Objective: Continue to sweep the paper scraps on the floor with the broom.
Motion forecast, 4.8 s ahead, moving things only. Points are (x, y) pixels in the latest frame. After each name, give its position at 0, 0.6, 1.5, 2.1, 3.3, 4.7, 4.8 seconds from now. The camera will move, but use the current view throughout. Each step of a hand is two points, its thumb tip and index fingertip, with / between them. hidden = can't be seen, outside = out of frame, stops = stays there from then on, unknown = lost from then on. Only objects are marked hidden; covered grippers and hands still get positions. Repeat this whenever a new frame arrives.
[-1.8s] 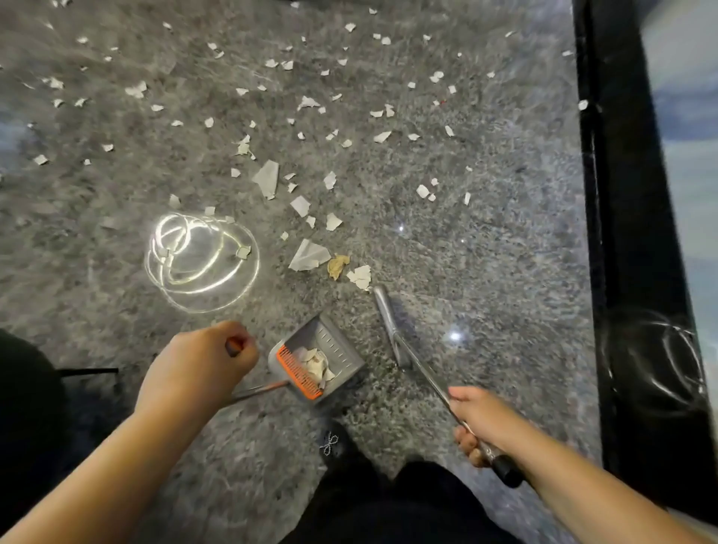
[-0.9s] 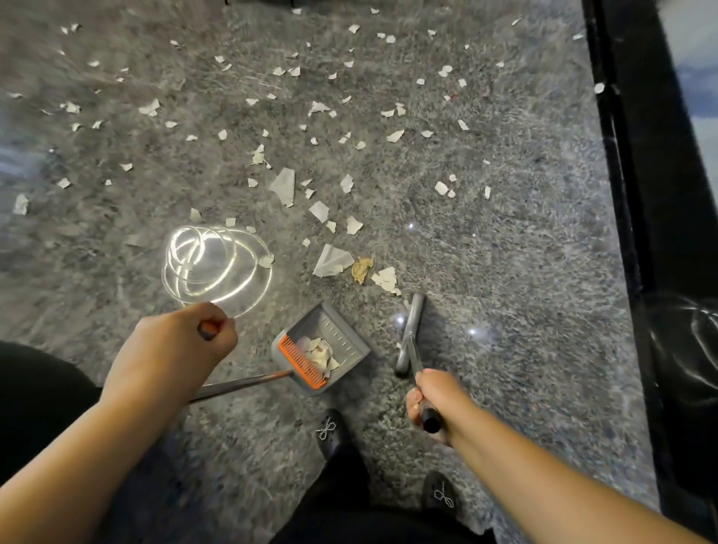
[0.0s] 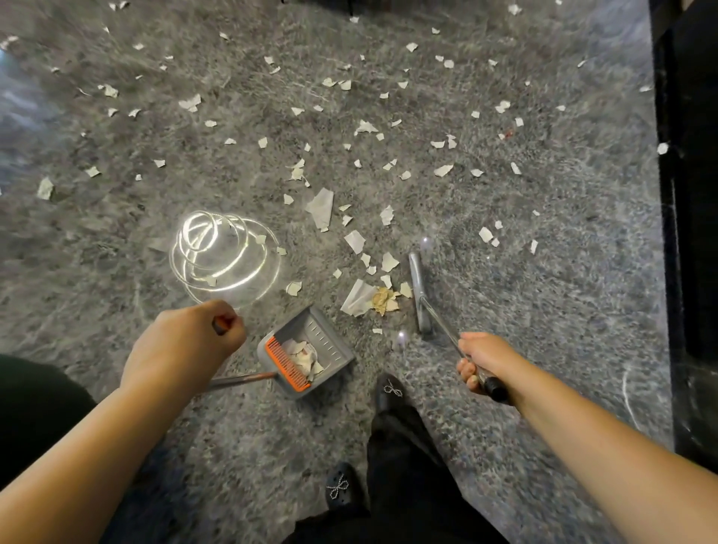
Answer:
grey broom with metal handle: (433, 314) (396, 269) (312, 364) (381, 373) (304, 363) (234, 330) (232, 337)
grey long-handled dustpan with orange comb: (304, 352) (296, 297) (250, 358) (252, 391) (215, 394) (158, 340) (156, 348)
crumpled yellow paper scrap: (384, 299) (373, 267) (267, 358) (259, 394) (224, 390) (166, 334) (166, 340)
large folded white paper scrap: (359, 298) (359, 298) (285, 340) (287, 355) (254, 357) (208, 344) (207, 346)
left hand: (239, 318)/(238, 320) (245, 251)/(243, 257) (230, 281)/(229, 286) (219, 327)/(216, 332) (131, 351)/(131, 355) (93, 287)/(94, 294) (88, 295)/(91, 303)
right hand: (463, 343)/(455, 332) (427, 293)/(418, 295) (354, 394)/(349, 379) (411, 406)/(404, 394) (348, 385)/(339, 372) (282, 329)/(266, 333) (280, 338)/(267, 340)

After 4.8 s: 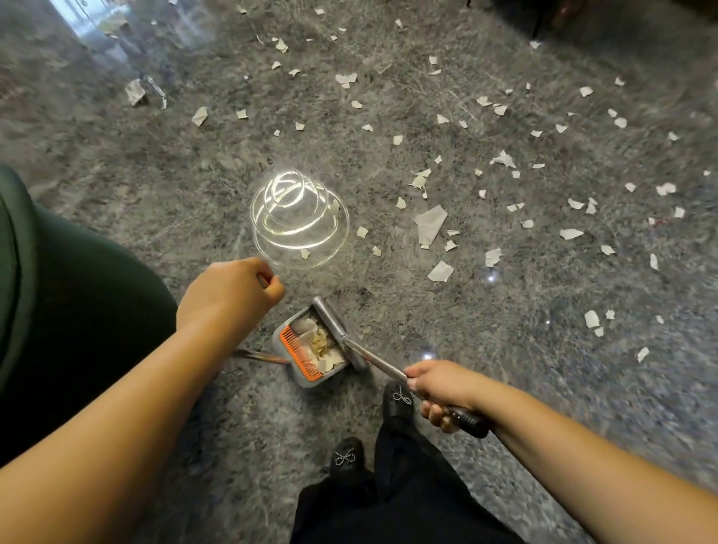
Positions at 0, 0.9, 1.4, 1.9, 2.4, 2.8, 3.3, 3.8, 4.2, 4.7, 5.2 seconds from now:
grey broom with metal handle: (366, 356) (400, 228) (366, 197) (315, 239) (310, 261) (334, 269) (335, 313) (279, 359) (314, 349) (490, 331) outside
grey long-handled dustpan with orange comb: (311, 347) (280, 271) (279, 229) (262, 240) (256, 275) (240, 298) (206, 376) (202, 383) (240, 356) (452, 302) (712, 323)
crumpled yellow paper scrap: (320, 342) (283, 269) (283, 227) (267, 237) (261, 270) (248, 292) (217, 370) (211, 377) (253, 351) (461, 298) outside
large folded white paper scrap: (303, 328) (266, 259) (265, 219) (247, 228) (242, 260) (225, 284) (194, 357) (191, 366) (235, 335) (449, 278) (714, 303)
left hand: (276, 274)/(273, 280) (214, 208)/(210, 220) (210, 177)/(205, 189) (200, 179)/(197, 190) (206, 207)/(204, 216) (148, 242)/(145, 250) (160, 303)/(156, 308) (162, 313)/(159, 316) (199, 279)/(198, 286) (409, 224)/(405, 232) (693, 249)/(679, 255)
right hand: (414, 381)/(396, 374) (436, 238)/(422, 234) (389, 208)/(383, 217) (359, 243)/(350, 253) (360, 271)/(347, 269) (375, 290)/(366, 282) (373, 332)/(360, 334) (330, 372)/(313, 371) (375, 382)/(358, 371) (538, 399)/(525, 376) outside

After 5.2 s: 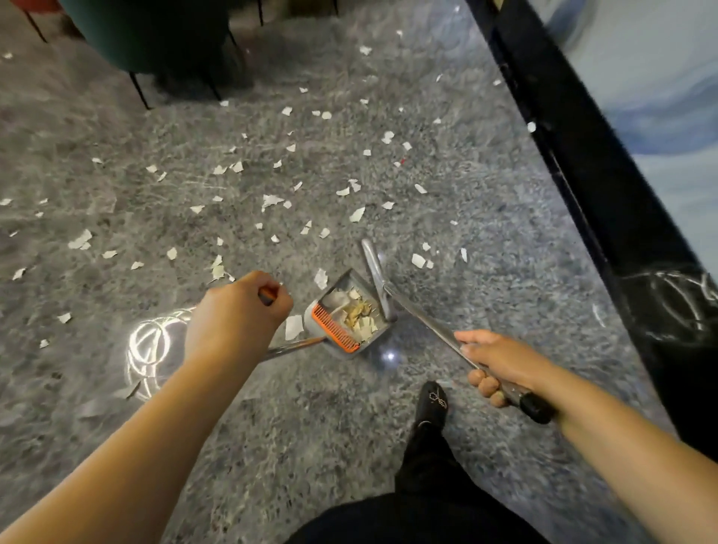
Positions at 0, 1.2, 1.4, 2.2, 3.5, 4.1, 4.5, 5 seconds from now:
grey broom with metal handle: (415, 312) (520, 183) (496, 185) (442, 190) (570, 59) (573, 14) (584, 1) (590, 3)
grey long-handled dustpan with orange comb: (347, 314) (431, 156) (426, 149) (420, 147) (531, 19) outside outside outside
crumpled yellow paper scrap: (357, 312) (437, 156) (432, 149) (425, 148) (535, 18) outside outside outside
large folded white paper scrap: (335, 301) (428, 145) (424, 139) hidden hidden hidden hidden hidden
left hand: (286, 282)/(286, 289) (418, 109)/(414, 116) (415, 101)/(410, 107) (414, 98)/(410, 105) outside outside outside outside
right hand: (465, 342)/(455, 329) (538, 194)/(532, 202) (514, 196)/(509, 203) (466, 205)/(459, 208) (595, 68)/(588, 68) (593, 20)/(586, 23) (601, 6)/(595, 10) (601, 11)/(593, 18)

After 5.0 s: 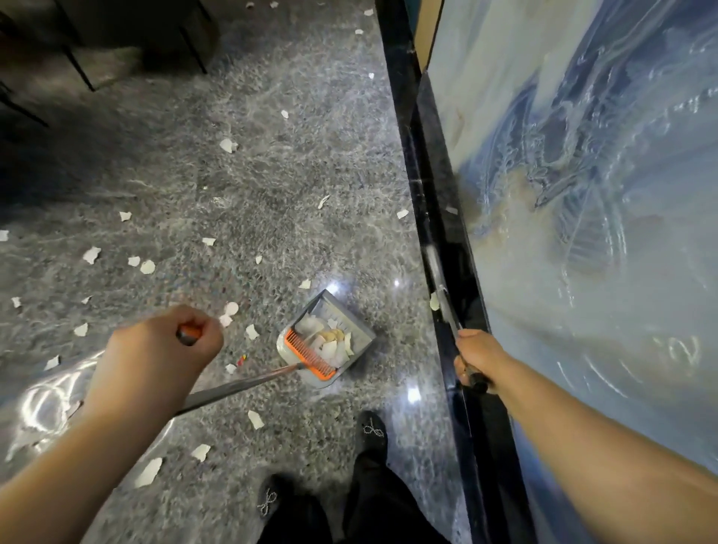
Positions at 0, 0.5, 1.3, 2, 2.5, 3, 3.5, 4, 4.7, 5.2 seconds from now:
grey broom with metal handle: (447, 308) (367, 343) (184, 501) outside (112, 524) (161, 385) (32, 491) outside (41, 362) (149, 275)
grey long-handled dustpan with orange comb: (323, 339) (229, 392) outside outside outside outside outside outside outside outside
crumpled yellow paper scrap: (331, 335) (236, 385) outside outside outside outside outside outside outside outside
left hand: (211, 325)/(211, 337) (90, 417)/(92, 431) outside outside outside outside outside outside outside outside
right hand: (460, 342)/(449, 344) (395, 376)/(381, 366) (238, 513)/(237, 496) outside (164, 480)/(167, 478) (203, 376)/(206, 376) (99, 473)/(100, 458) outside/(8, 527) (97, 354)/(81, 358) (184, 287)/(184, 290)

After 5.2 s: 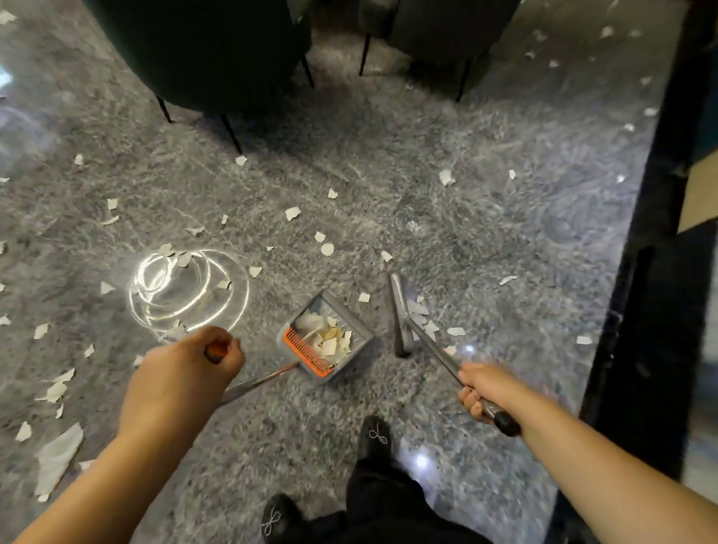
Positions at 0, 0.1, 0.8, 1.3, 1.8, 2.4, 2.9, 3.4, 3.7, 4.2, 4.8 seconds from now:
grey broom with metal handle: (424, 339) (443, 339) (518, 337) (530, 337) (449, 345) (443, 351) (439, 303) (393, 301) (349, 318) (356, 290) (411, 224)
grey long-handled dustpan with orange comb: (323, 337) (347, 327) (422, 319) (423, 296) (421, 294) (404, 306) (345, 296) (294, 287) (286, 286) (269, 276) (274, 199)
crumpled yellow paper scrap: (331, 333) (354, 324) (432, 320) (432, 298) (428, 296) hidden hidden hidden hidden hidden hidden
left hand: (232, 343)/(229, 348) (258, 327)/(254, 332) (375, 266)/(372, 272) (417, 236)/(410, 243) (416, 235)/(410, 242) (373, 245)/(369, 253) (272, 242)/(269, 248) (249, 218)/(248, 223) (252, 217)/(251, 222) (217, 220)/(215, 228) (211, 152)/(206, 159)
right hand: (459, 379)/(448, 374) (475, 382)/(460, 371) (535, 391)/(530, 376) (541, 386)/(545, 373) (467, 404)/(461, 385) (461, 407)/(458, 391) (461, 351)/(459, 339) (416, 338)/(409, 332) (380, 353)/(377, 341) (380, 331)/(383, 319) (419, 253)/(414, 250)

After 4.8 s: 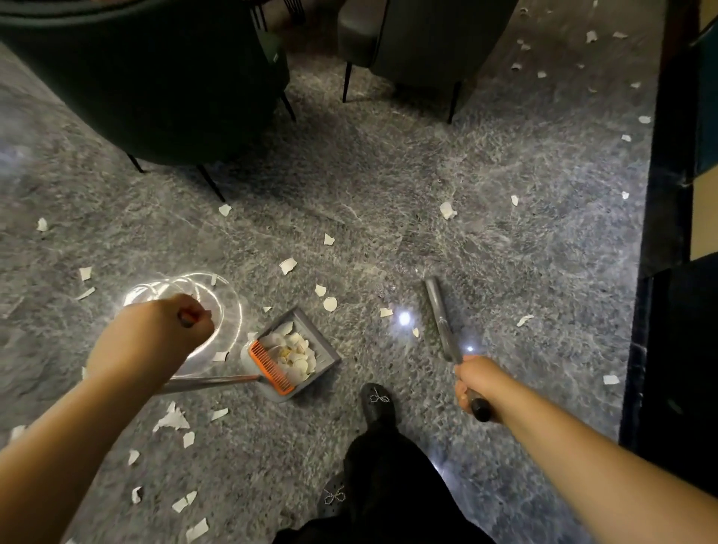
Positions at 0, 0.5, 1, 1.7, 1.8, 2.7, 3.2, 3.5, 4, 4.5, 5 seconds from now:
grey broom with metal handle: (448, 337) (367, 278) (324, 251) (305, 214) (301, 220) (313, 271) (296, 362) (286, 390) (258, 402) (218, 369) (181, 352)
grey long-handled dustpan with orange comb: (289, 354) (281, 316) (248, 307) (223, 292) (220, 291) (235, 312) (239, 352) (232, 383) (147, 455) (52, 528) outside
round white paper scrap: (330, 304) (330, 304) (330, 304) (330, 304) (330, 304) (315, 304) hidden hidden hidden hidden hidden
left hand: (205, 313)/(200, 322) (192, 307)/(187, 308) (151, 318)/(146, 322) (157, 273)/(154, 281) (153, 269)/(152, 276) (156, 273)/(157, 280) (156, 299)/(157, 307) (121, 365)/(125, 373) outside outside outside
right hand: (462, 374)/(457, 373) (390, 311)/(387, 306) (353, 273)/(344, 265) (339, 228)/(336, 230) (332, 230)/(331, 234) (373, 294)/(356, 285) (349, 403)/(342, 385) (339, 429)/(330, 408) (314, 425)/(304, 404) (272, 372)/(267, 357) (221, 346)/(222, 349)

